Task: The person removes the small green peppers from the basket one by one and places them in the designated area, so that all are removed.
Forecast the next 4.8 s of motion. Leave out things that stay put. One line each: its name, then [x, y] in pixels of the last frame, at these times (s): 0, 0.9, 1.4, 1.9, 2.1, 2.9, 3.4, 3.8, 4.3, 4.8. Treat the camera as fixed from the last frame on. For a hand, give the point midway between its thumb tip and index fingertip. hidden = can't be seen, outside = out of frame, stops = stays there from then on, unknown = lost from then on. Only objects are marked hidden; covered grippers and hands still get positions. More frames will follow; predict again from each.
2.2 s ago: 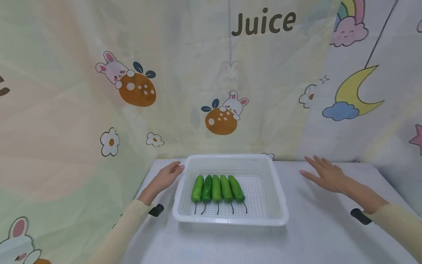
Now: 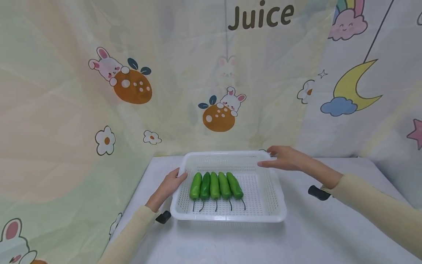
small green pepper: [235, 186] [235, 186] [235, 186] [235, 186] [235, 186] [234, 186] [235, 186] [235, 186] [234, 181] [234, 175]
right hand: [266, 159] [247, 165] [240, 168] [240, 173] [239, 176] [235, 183] [234, 184] [233, 184] [235, 181] [237, 176]

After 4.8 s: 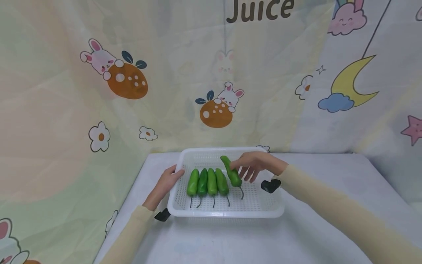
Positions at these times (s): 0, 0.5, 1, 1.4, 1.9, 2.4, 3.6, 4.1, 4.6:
small green pepper: [232, 172] [237, 170] [243, 169] [249, 170] [259, 165] [271, 164] [289, 179] stops
right hand: [235, 172] [239, 170] [246, 168] [252, 170] [260, 166] [271, 163] [291, 179] stops

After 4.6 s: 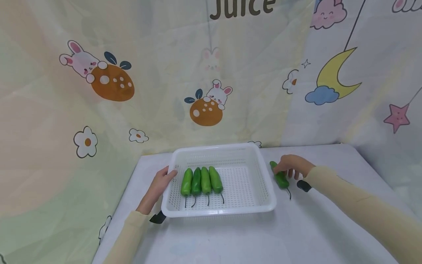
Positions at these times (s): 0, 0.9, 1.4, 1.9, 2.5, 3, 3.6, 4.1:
right hand: [282, 174] [284, 168] [278, 162] [275, 153] [258, 150] [240, 156] [223, 163] [220, 170]

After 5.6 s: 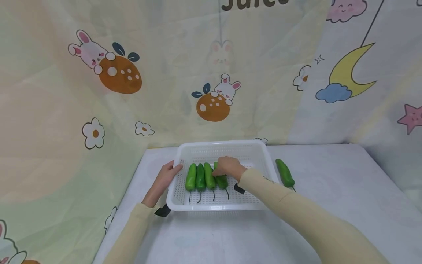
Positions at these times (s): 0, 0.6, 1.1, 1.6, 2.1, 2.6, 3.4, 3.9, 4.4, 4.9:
small green pepper: [222, 177] [221, 178] [224, 178] [227, 176] [236, 174] [243, 168] [254, 166] [263, 164] [273, 162] [285, 163]
right hand: [219, 175] [218, 177] [222, 176] [228, 173] [238, 172] [244, 167] [256, 165] [265, 164] [276, 162] [287, 162]

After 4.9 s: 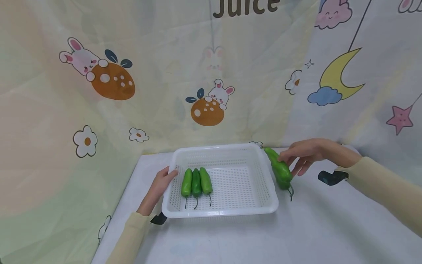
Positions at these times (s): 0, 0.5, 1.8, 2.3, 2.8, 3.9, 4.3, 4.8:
small green pepper: [279, 166] [287, 169] [291, 176] stops
right hand: [281, 164] [291, 170] [296, 174] [295, 173] [296, 173] [290, 164] [285, 159] [271, 156]

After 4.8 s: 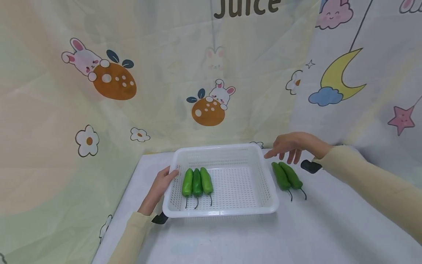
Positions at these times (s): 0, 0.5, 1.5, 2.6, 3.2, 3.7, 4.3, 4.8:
right hand: [272, 156] [256, 157] [227, 167] [214, 176] [208, 177] stops

